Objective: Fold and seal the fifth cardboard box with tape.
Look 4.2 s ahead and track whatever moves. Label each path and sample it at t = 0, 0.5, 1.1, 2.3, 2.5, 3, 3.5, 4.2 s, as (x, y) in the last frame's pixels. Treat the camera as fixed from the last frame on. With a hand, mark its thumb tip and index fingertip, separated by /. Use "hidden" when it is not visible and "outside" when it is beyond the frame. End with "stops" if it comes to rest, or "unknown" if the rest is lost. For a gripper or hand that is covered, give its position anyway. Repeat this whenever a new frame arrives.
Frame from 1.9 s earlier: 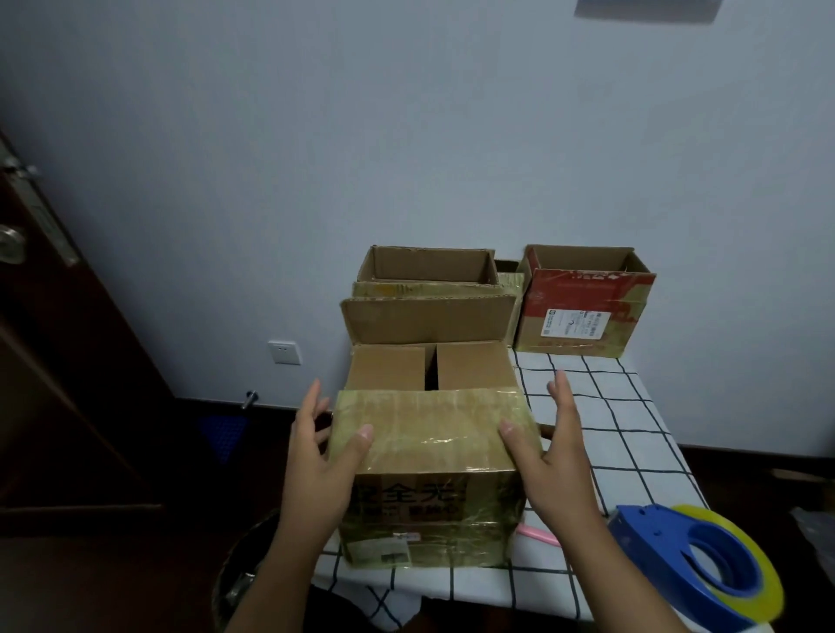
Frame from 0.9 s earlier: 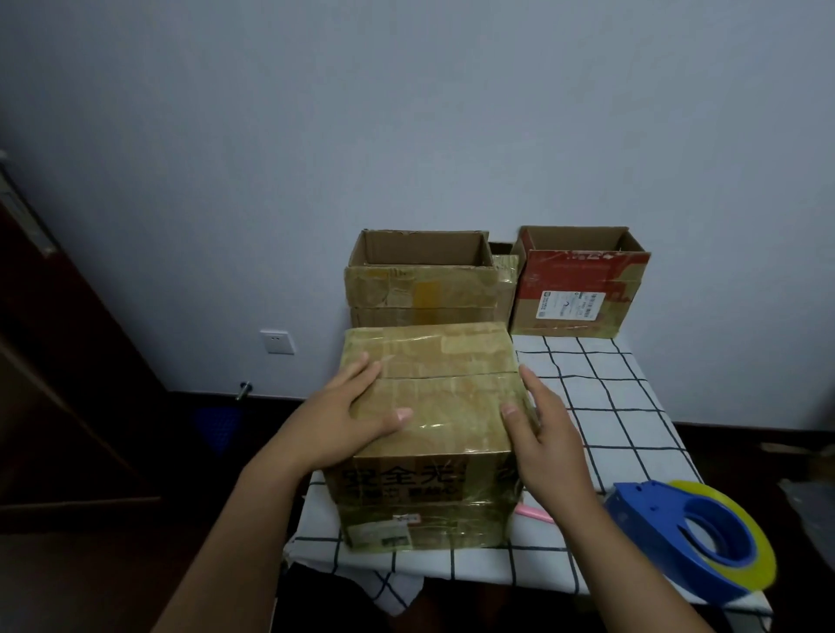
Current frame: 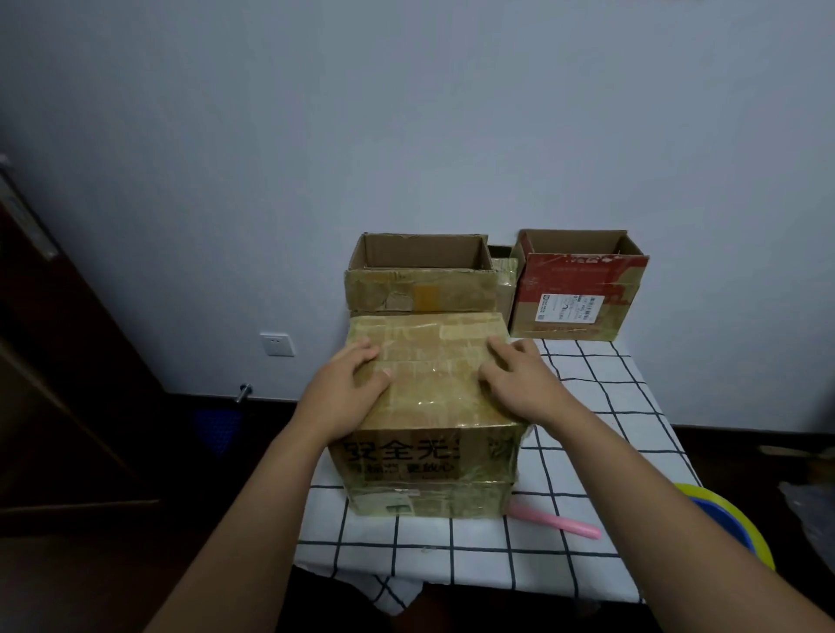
brown cardboard box with black Chinese print: (428, 411) (427, 412) (427, 410) (439, 437) (434, 432) (429, 423) (427, 415) (424, 418)
blue tape dispenser with yellow roll: (720, 525) (720, 525) (720, 525) (763, 578) (770, 519) (449, 337) (406, 317) (380, 270)
left hand: (392, 364)/(378, 341) (402, 365)/(389, 332) (435, 380)/(426, 345) (436, 382)/(426, 348) (435, 382)/(425, 347) (389, 344)/(405, 318) (383, 363)/(396, 325) (360, 312)/(385, 322)
right hand: (479, 359)/(488, 331) (463, 369)/(465, 336) (448, 366)/(446, 335) (651, 532)/(677, 514) (615, 459)/(642, 437) (457, 361)/(459, 312) (454, 371)/(454, 321) (436, 307)/(436, 251)

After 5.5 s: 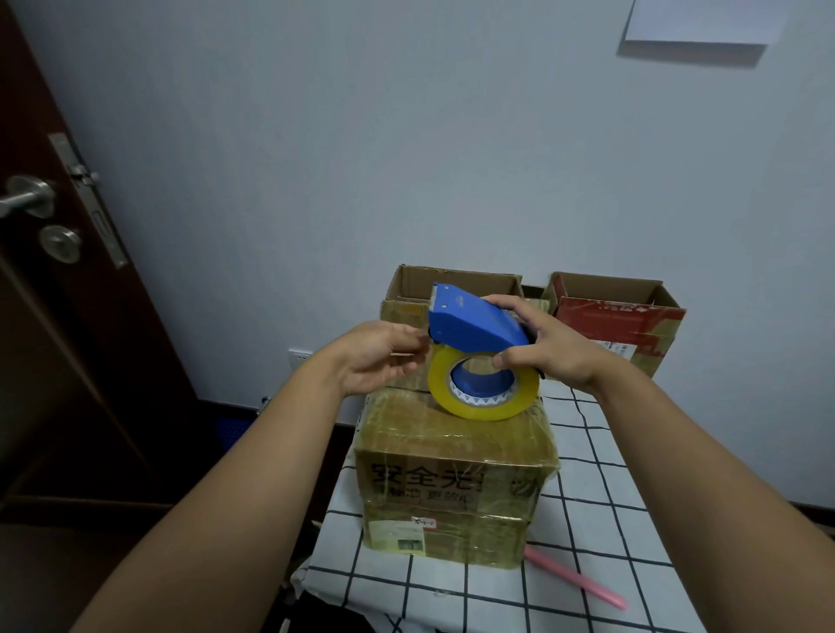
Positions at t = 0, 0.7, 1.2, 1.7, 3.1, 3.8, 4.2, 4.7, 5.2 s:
blue tape dispenser with yellow roll: (481, 352) (467, 355) (458, 349) (495, 361) (489, 363) (501, 365) (540, 367) stops
left hand: (423, 345)/(434, 341) (397, 346)/(410, 349) (385, 336)/(397, 322) (346, 361)/(351, 354) (409, 402)/(402, 380) (430, 399)/(408, 359) (431, 399)/(398, 357) (448, 407)/(422, 364) (485, 423)/(445, 370)
right hand: (489, 365)/(477, 305) (471, 364)/(455, 305) (460, 352)/(443, 295) (487, 355)/(463, 310) (466, 349)/(456, 311) (471, 355)/(453, 315) (512, 356)/(486, 321) (501, 355)/(482, 320) (496, 355)/(478, 322)

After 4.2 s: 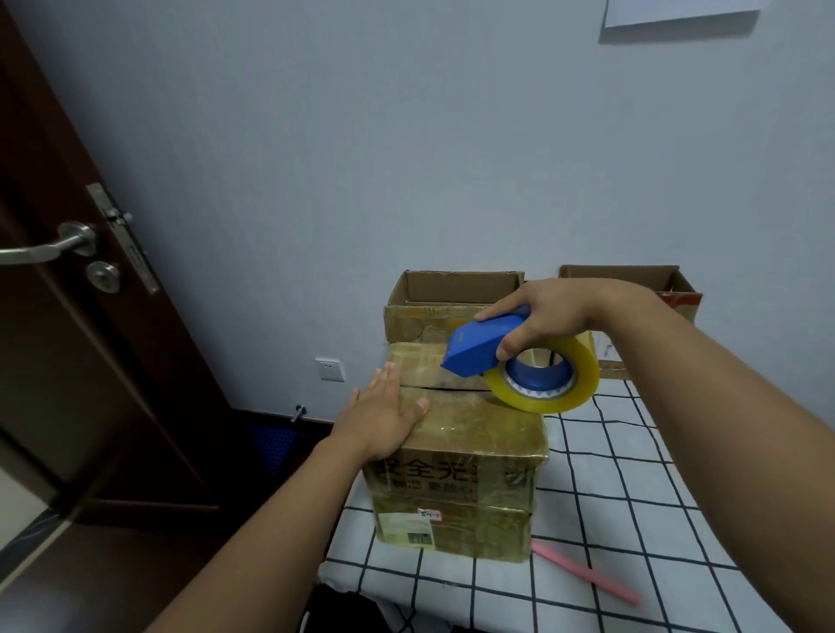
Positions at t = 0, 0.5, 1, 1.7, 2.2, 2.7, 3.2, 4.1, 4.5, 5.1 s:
brown cardboard box with black Chinese print: (457, 452) (454, 450) (455, 448) (456, 449) (456, 449) (461, 445) (482, 443) (498, 442) stops
blue tape dispenser with yellow roll: (523, 360) (520, 362) (519, 363) (573, 377) (577, 379) (577, 383) (625, 413) (643, 450) (627, 448) (613, 428)
left hand: (426, 397)/(396, 358) (441, 403)/(418, 364) (477, 418)/(441, 369) (477, 423)/(451, 368) (479, 422)/(472, 375) (550, 436)/(504, 368) (554, 439)/(523, 379) (563, 433)/(542, 378) (563, 434)/(549, 381) (563, 435)/(556, 388)
right hand: (492, 351)/(471, 318) (483, 350)/(468, 318) (479, 351)/(464, 320) (548, 372)/(520, 334) (554, 374)/(527, 335) (552, 372)/(531, 335) (613, 407)/(590, 359) (642, 456)/(623, 398) (616, 449)/(590, 395) (589, 427)/(569, 406)

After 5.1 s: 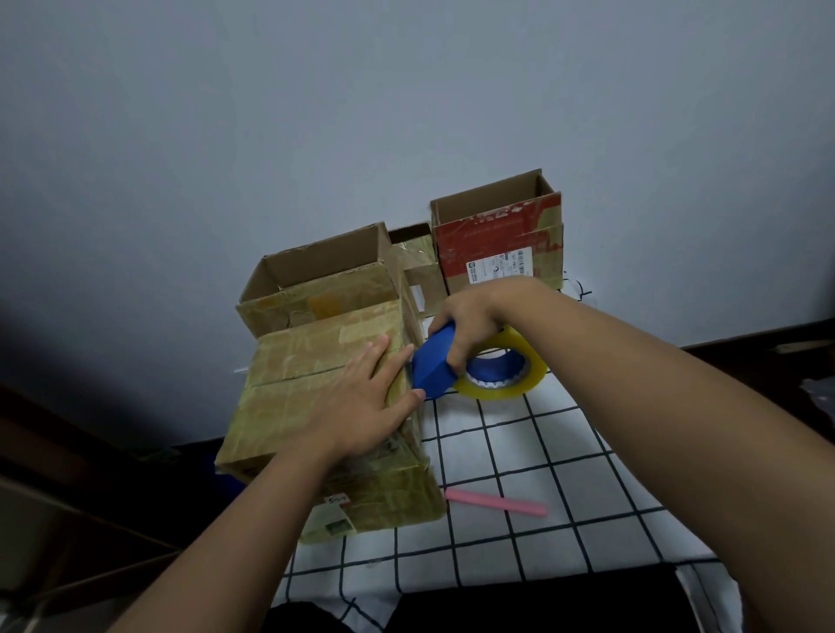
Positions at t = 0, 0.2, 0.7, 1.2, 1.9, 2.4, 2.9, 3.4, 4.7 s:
brown cardboard box with black Chinese print: (334, 420) (335, 418) (337, 418) (335, 420) (333, 425) (331, 426) (332, 442) (350, 425) (335, 412)
blue tape dispenser with yellow roll: (478, 362) (478, 388) (487, 388) (497, 388) (502, 390) (500, 391) (497, 392) (512, 394) (460, 365)
left hand: (421, 388)/(413, 340) (423, 388)/(414, 340) (427, 391)/(409, 367) (429, 388)/(417, 371) (412, 379)/(387, 336) (414, 387)/(365, 343) (400, 418)/(373, 362) (308, 446)/(328, 389) (339, 448)/(319, 383)
right hand: (451, 370)/(437, 352) (456, 401)/(444, 366) (466, 383)/(486, 355) (474, 379)/(500, 351) (482, 381)/(505, 358) (481, 384)/(507, 357) (475, 389)/(505, 360) (495, 391)/(524, 365) (448, 360)/(443, 288)

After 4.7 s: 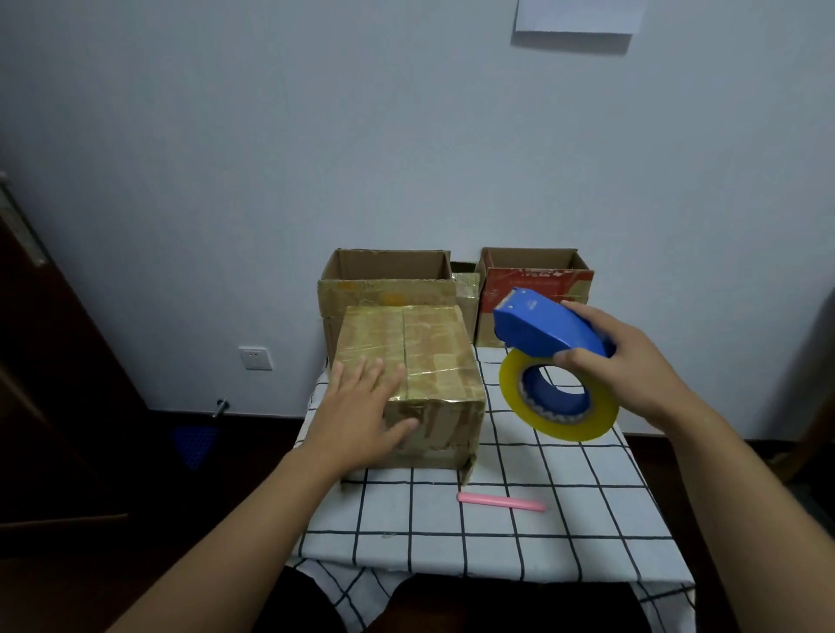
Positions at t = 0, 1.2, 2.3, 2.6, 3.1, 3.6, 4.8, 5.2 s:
brown cardboard box with black Chinese print: (407, 388) (407, 386) (407, 386) (407, 386) (407, 386) (408, 384) (422, 380) (433, 380)
blue tape dispenser with yellow roll: (556, 363) (511, 377) (534, 377) (528, 377) (520, 381) (527, 381) (592, 397) (591, 405)
left hand: (416, 414)/(404, 359) (384, 364)/(382, 372) (336, 382)/(335, 396) (327, 387)/(329, 399) (330, 394)/(327, 409) (391, 402)/(389, 353) (436, 430)/(446, 392) (498, 411)/(496, 370)
right hand: (551, 355)/(553, 305) (511, 380)/(477, 324) (523, 378)/(490, 328) (520, 381)/(485, 333) (508, 382)/(472, 337) (513, 380)/(476, 341) (583, 403)/(548, 350) (588, 411)/(549, 362)

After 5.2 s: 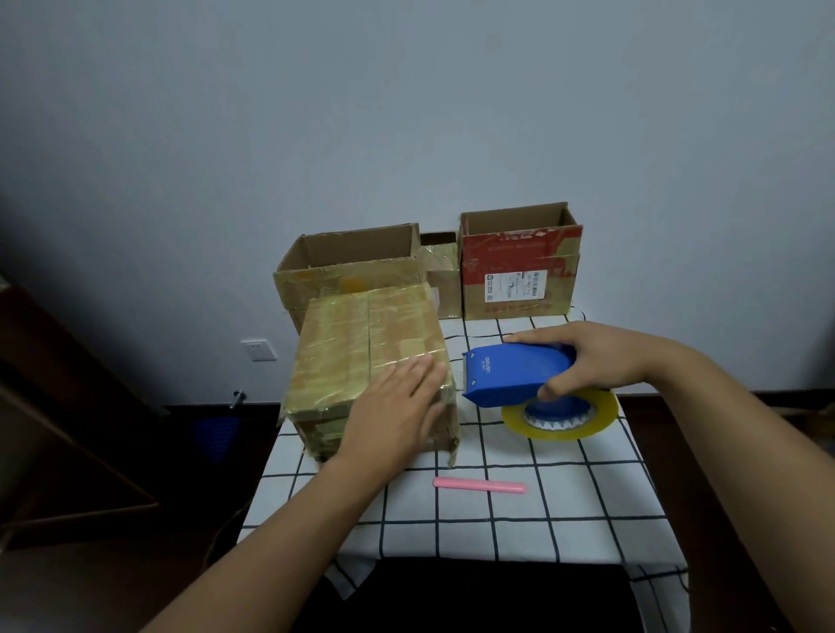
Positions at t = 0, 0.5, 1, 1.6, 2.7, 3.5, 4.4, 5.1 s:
brown cardboard box with black Chinese print: (370, 373) (373, 370) (357, 371) (353, 374) (351, 376) (351, 374) (350, 376) (358, 377)
blue tape dispenser with yellow roll: (540, 389) (548, 380) (518, 388) (531, 417) (526, 424) stops
left hand: (446, 400)/(445, 355) (427, 410)/(443, 369) (379, 405)/(418, 366) (392, 443)/(396, 380) (321, 407)/(316, 387) (348, 405)/(318, 393) (315, 404)/(318, 383) (313, 410)/(317, 384)
right hand: (539, 395)/(502, 341) (525, 389)/(484, 350) (510, 404)/(512, 357) (521, 467)/(528, 432) (397, 414)/(415, 391) (361, 407)/(404, 390) (396, 406)/(415, 397) (434, 405)/(411, 381)

